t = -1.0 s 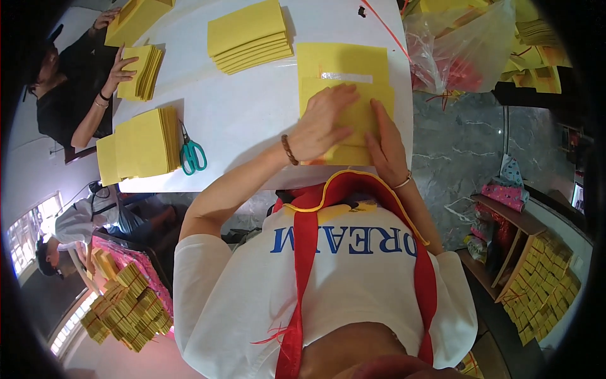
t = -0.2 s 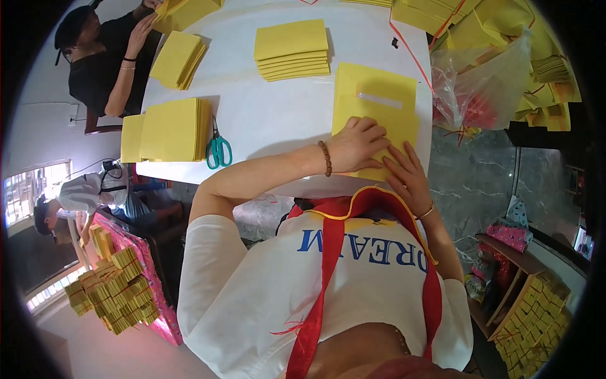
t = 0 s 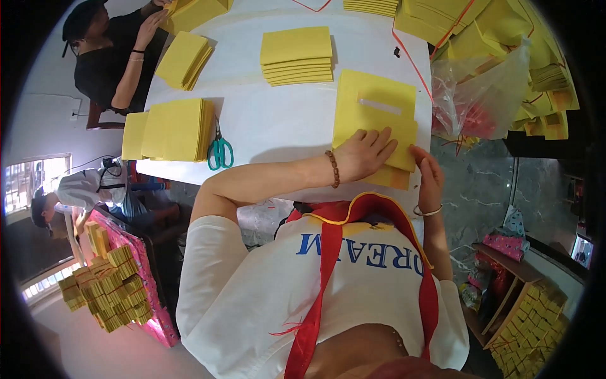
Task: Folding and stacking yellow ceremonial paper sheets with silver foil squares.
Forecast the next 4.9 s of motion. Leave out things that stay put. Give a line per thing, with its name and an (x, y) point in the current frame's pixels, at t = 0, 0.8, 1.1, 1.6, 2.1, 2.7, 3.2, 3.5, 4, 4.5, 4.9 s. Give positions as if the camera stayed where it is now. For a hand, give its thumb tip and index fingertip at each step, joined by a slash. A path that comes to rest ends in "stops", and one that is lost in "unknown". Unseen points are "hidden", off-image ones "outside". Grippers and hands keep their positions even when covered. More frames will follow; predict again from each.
folded yellow paper sheet: (377, 136) (301, 51) (301, 54) (301, 54) (304, 47) stops
left hand: (378, 163)/(392, 145) (298, 66)/(306, 51) (312, 76)/(308, 58) (311, 83)/(309, 60) (308, 74)/(311, 49) (316, 81)/(314, 66) (329, 131)/(331, 120) (317, 119)/(330, 112) (326, 86)/(336, 81) (324, 108)/(337, 99) (350, 141)/(349, 120)
right hand: (423, 161)/(413, 149) (395, 180)/(405, 167) (398, 181)/(406, 169) (398, 181)/(408, 168) (399, 183)/(407, 169) (400, 183)/(407, 169) (395, 181)/(403, 167) (406, 168)/(408, 155) (420, 104)/(408, 90) (415, 134)/(398, 121) (418, 154)/(409, 135)

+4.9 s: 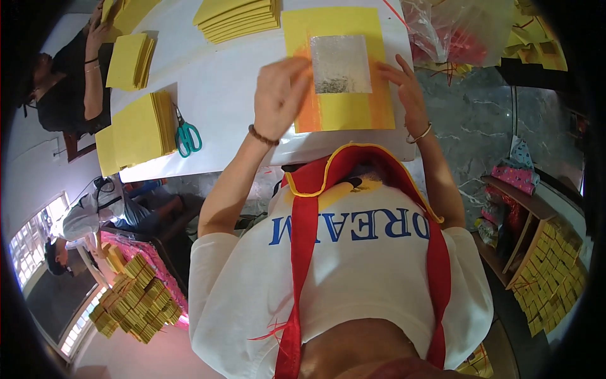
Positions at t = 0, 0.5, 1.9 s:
left hand: (311, 87)/(305, 64) (337, 125)/(340, 107) (333, 102)/(329, 100)
right hand: (398, 86)/(384, 66) (391, 95)/(371, 90) (387, 102)/(371, 87)

